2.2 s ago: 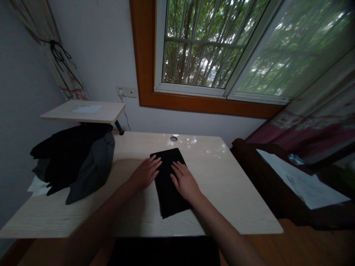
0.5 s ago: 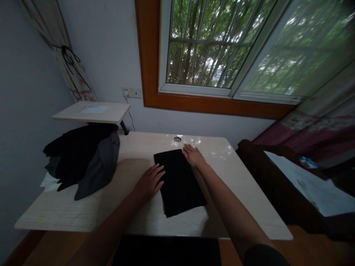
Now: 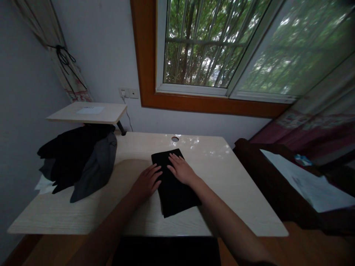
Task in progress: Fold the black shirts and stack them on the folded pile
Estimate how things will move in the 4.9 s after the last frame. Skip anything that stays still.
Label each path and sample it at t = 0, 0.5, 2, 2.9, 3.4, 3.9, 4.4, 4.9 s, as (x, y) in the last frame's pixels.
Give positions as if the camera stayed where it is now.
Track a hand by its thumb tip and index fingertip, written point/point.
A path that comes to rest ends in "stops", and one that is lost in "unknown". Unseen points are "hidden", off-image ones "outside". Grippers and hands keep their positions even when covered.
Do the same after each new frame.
folded plain black shirt: (174, 183) (174, 183) (175, 182) (178, 180) (214, 171) (216, 172) stops
left hand: (160, 182)/(163, 173) (159, 181)/(163, 173) (151, 173)/(155, 167) (152, 174)/(155, 169) (152, 175)/(156, 170) (152, 176)/(157, 173) stops
right hand: (169, 166)/(168, 157) (172, 176)/(171, 163) (182, 167)/(184, 170) (186, 172)/(189, 166) (223, 167)/(226, 163) (200, 165)/(203, 155) (192, 168)/(193, 158) (191, 166)/(192, 157)

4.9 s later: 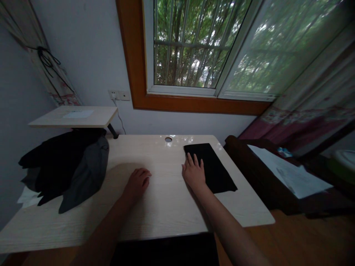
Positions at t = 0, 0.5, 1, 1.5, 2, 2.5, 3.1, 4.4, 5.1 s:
folded plain black shirt: (209, 168) (217, 165) (217, 165) (220, 162) stops
right hand: (185, 165)/(185, 156) (195, 161)/(194, 153) (202, 172)/(199, 161) (207, 168)/(203, 159) (209, 176)/(204, 166) (206, 171)/(205, 163) (183, 165)/(180, 156) (198, 160)/(198, 154) (190, 160)/(190, 153)

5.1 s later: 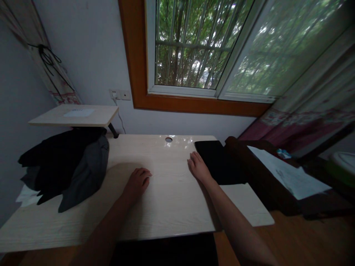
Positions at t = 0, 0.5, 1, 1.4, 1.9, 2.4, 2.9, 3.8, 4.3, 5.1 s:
right hand: (190, 160)/(190, 154) (191, 159)/(192, 153) (201, 159)/(204, 151) (199, 170)/(203, 162) (190, 175)/(191, 167) (182, 169)/(182, 159) (181, 170)/(180, 162) stops

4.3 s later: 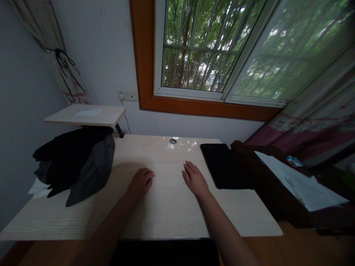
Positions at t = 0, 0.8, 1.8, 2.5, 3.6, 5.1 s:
black shirt with white LIFE print: (68, 153) (68, 153) (68, 153) (69, 148) (89, 148) (145, 176)
left hand: (151, 179)/(155, 177) (151, 179)/(155, 177) (150, 178)/(155, 176) (88, 150)/(80, 143) (116, 155)/(116, 153) (165, 200)/(161, 199)

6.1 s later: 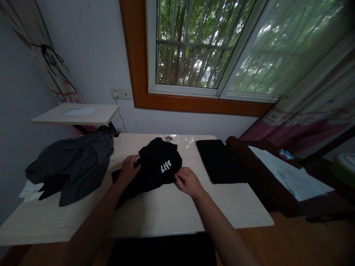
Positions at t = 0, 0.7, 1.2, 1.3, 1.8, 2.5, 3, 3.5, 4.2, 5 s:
black shirt with white LIFE print: (152, 168) (153, 173) (153, 173) (153, 174) (152, 179) (152, 179) (152, 180) (152, 180) (154, 182) (156, 176)
left hand: (140, 164)/(140, 156) (128, 163)/(129, 161) (130, 160)/(129, 157) (132, 160)/(130, 157) (132, 162)/(133, 160) (131, 162)/(133, 160) (132, 162)/(133, 160) (131, 162)/(133, 160) (140, 169)/(138, 159) (125, 161)/(125, 160)
right hand: (177, 177)/(175, 178) (179, 174)/(176, 176) (183, 167)/(180, 160) (181, 167)/(178, 162) (179, 172)/(176, 174) (178, 170)/(177, 173) (178, 170)/(176, 173) (179, 169)/(177, 171) (182, 169)/(179, 166) (205, 169)/(201, 167)

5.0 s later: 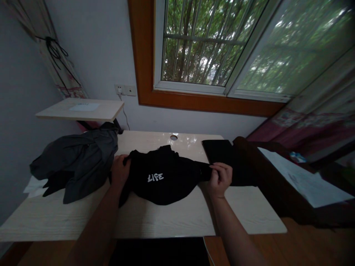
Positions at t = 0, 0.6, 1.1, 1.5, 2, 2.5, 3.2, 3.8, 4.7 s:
black shirt with white LIFE print: (161, 176) (158, 177) (170, 180) (170, 157) (167, 159) (167, 153) (168, 163) stops
left hand: (129, 159)/(129, 158) (124, 157)/(124, 156) (129, 158)/(129, 156) (130, 134)/(126, 123) (150, 187)/(151, 184) (142, 173)/(147, 169) (139, 164)/(139, 164) (153, 180)/(155, 178) (139, 174)/(145, 171)
right hand: (214, 171)/(210, 169) (178, 166)/(177, 163) (213, 160)/(208, 159) (215, 136)/(216, 132) (192, 185)/(192, 181) (190, 174)/(188, 175) (188, 156)/(186, 156) (189, 160)/(186, 160) (191, 159)/(187, 160)

